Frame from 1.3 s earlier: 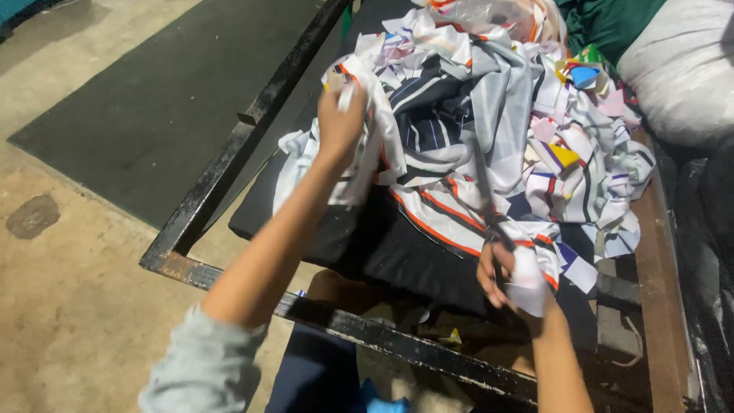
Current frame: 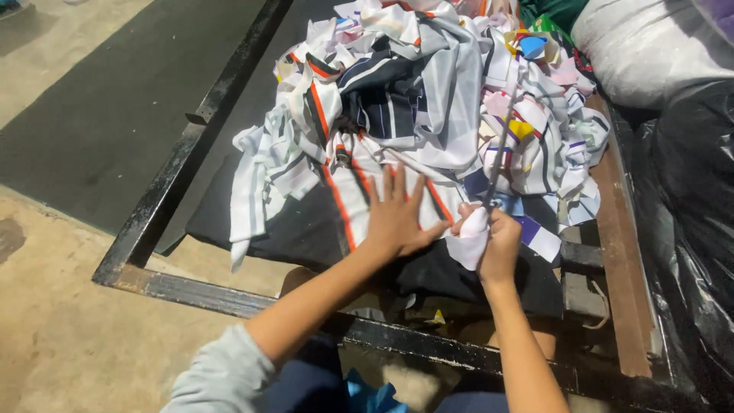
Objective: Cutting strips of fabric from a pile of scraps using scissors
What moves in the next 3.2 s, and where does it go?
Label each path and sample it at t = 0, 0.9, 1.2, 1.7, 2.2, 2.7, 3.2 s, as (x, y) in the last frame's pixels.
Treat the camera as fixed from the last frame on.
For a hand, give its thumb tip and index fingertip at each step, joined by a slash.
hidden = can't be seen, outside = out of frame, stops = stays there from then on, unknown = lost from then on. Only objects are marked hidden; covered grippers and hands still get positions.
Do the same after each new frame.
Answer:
large black scissors: (499, 158) (467, 157) (514, 150) (453, 165) (452, 168) stops
white fabric with orange and black stripes: (373, 197) (409, 191) (424, 192) (409, 183) stops
small white fabric scrap: (469, 240) (455, 228) (470, 223) (441, 250) (442, 239) (431, 236) (431, 219)
left hand: (448, 231)/(423, 181) (429, 182)/(416, 147) (424, 174)/(420, 149) (395, 231)/(387, 190) (436, 251)/(448, 230) (428, 240)/(433, 212) (394, 205)/(392, 206)
right hand: (464, 205)/(461, 220) (432, 198)/(429, 203) (453, 199)/(464, 193) (444, 218)/(454, 217) (447, 231)/(461, 214) (477, 209)/(479, 182) (425, 227)/(439, 201)

